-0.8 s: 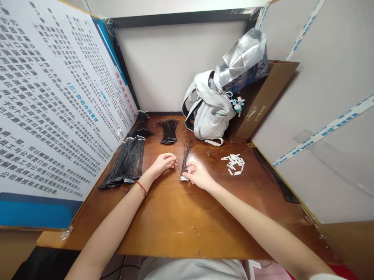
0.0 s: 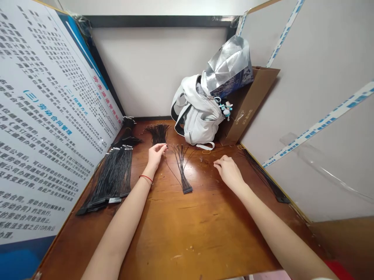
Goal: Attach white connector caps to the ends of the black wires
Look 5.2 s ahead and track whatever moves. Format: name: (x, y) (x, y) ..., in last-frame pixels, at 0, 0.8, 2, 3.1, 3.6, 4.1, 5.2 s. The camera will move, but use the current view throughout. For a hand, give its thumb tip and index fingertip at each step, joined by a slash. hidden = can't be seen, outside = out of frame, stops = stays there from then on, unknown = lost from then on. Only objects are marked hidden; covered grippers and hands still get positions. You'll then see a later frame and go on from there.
black wire harness with flat black plug: (182, 170) (183, 170) (183, 170) (183, 171) (184, 170) (184, 173) (172, 164)
small white connector cap: hidden (175, 145) (172, 148) (174, 146) (173, 147) hidden (147, 145)
left hand: (167, 145)/(166, 145) (172, 147)/(172, 148) (173, 149)/(173, 151) unknown
right hand: (216, 163)/(213, 164) (174, 145)/(175, 143) (173, 147)/(172, 146) (174, 146)/(174, 147) (173, 147)/(174, 146) (175, 144)/(175, 142) (171, 172)/(173, 165)

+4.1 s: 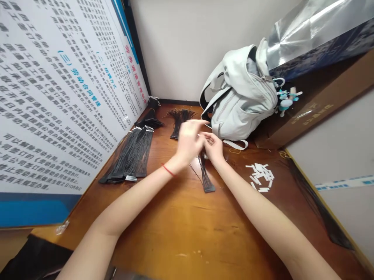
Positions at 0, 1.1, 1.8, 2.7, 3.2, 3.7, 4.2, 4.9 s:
black wire harness with flat black plug: (204, 170) (194, 158) (201, 147) (200, 159) (203, 167) stops
small white connector cap: hidden (170, 132) (176, 114) (173, 122) (184, 125) (186, 128) (190, 131) (189, 132)
left hand: (203, 136)/(204, 130) (178, 135)/(181, 143) (200, 160)/(187, 154) (183, 131)/(180, 131) (194, 135)/(188, 136) (187, 134)/(189, 135) (190, 137)/(191, 138) (187, 133)/(185, 131)
right hand: (201, 136)/(200, 134) (192, 167)/(195, 159) (196, 156)/(198, 152) (195, 159)/(199, 167) (188, 130)/(187, 132) (193, 130)/(191, 131) (194, 130)/(193, 131) (191, 132)/(192, 132)

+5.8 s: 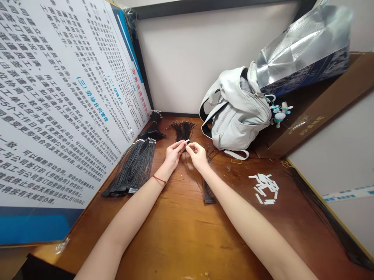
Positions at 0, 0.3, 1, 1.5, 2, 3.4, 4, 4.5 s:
black wire harness with flat black plug: (206, 180) (206, 181) (206, 181) (206, 182) (205, 181) (206, 171) stops
small white connector cap: (187, 141) (187, 141) (188, 141) (189, 141) (190, 141) (181, 142) stops
right hand: (186, 146)/(186, 147) (187, 146)/(186, 148) (188, 146)/(188, 147) (188, 146)/(188, 147) (189, 146)/(188, 147) (204, 189)/(203, 190) (208, 191)/(201, 185) (204, 180)/(203, 181)

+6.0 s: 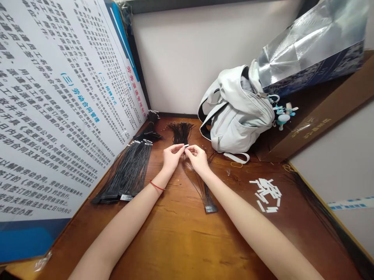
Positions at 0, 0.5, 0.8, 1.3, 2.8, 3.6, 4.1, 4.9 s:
black wire harness with flat black plug: (204, 187) (205, 186) (203, 186) (200, 178) (194, 174) (197, 180) (196, 182) (198, 186)
small white connector cap: (186, 145) (187, 146) (186, 145) (183, 149) (189, 151) (194, 154) stops
left hand: (187, 148)/(185, 146) (187, 148)/(185, 145) (186, 149)/(184, 145) (183, 150)/(181, 147) (189, 155)/(186, 149) (194, 159)/(192, 153) stops
right hand: (185, 150)/(185, 151) (186, 150)/(186, 150) (186, 150)/(185, 151) (183, 156)/(181, 157) (188, 160)/(190, 160) (192, 159)/(193, 159) stops

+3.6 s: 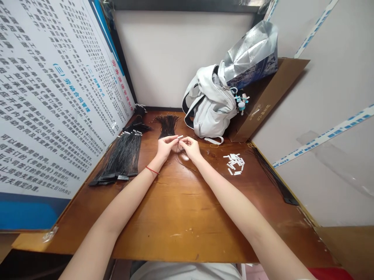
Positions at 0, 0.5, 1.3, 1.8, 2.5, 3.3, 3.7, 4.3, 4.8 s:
black wire harness with flat black plug: (183, 158) (184, 159) (185, 162) (184, 163) (184, 162) (190, 155) (190, 157) (189, 156) (184, 150)
small white connector cap: (180, 137) (181, 137) (181, 138) (181, 139) (181, 138) (167, 133) (168, 133) (167, 132) (167, 129)
left hand: (180, 140)/(178, 136) (181, 140)/(179, 137) (181, 141)/(179, 137) (181, 141)/(180, 138) (182, 143)/(180, 138) (168, 134)/(164, 132) (168, 134)/(164, 133) (168, 133)/(165, 133) (167, 130)/(164, 128)
right hand: (179, 141)/(180, 142) (179, 141)/(180, 143) (179, 142)/(179, 143) (179, 141)/(179, 143) (180, 141)/(179, 143) (192, 171)/(190, 170) (196, 172)/(193, 167) (194, 167)/(191, 166) (186, 152)/(188, 150)

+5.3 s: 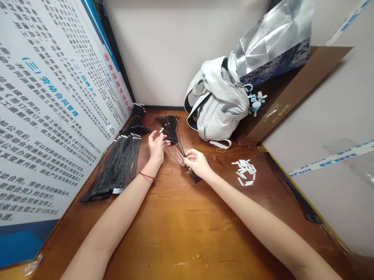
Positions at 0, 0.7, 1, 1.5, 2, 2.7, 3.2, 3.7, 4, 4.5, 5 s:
black wire harness with flat black plug: (182, 154) (193, 149) (190, 153) (186, 154) (191, 153) (182, 173) (181, 175) (187, 177) (188, 178) (191, 179) (191, 178)
small white connector cap: (161, 130) (169, 117) (168, 114) (153, 129) (148, 130) (170, 131) (175, 136) (181, 140) stops
left hand: (163, 132)/(158, 131) (191, 155)/(187, 150) (188, 153)/(185, 146) (176, 137)/(175, 136) (168, 132)/(175, 138) (184, 143)/(183, 144) (177, 137)/(181, 139) (181, 144)/(180, 144) (181, 144)/(179, 140) (182, 145)/(181, 141) (180, 143)/(177, 140)
right hand: (184, 159)/(187, 157) (189, 151)/(194, 145) (189, 151)/(192, 146) (183, 162)/(183, 161) (189, 132)/(187, 139) (184, 141)/(184, 142) stops

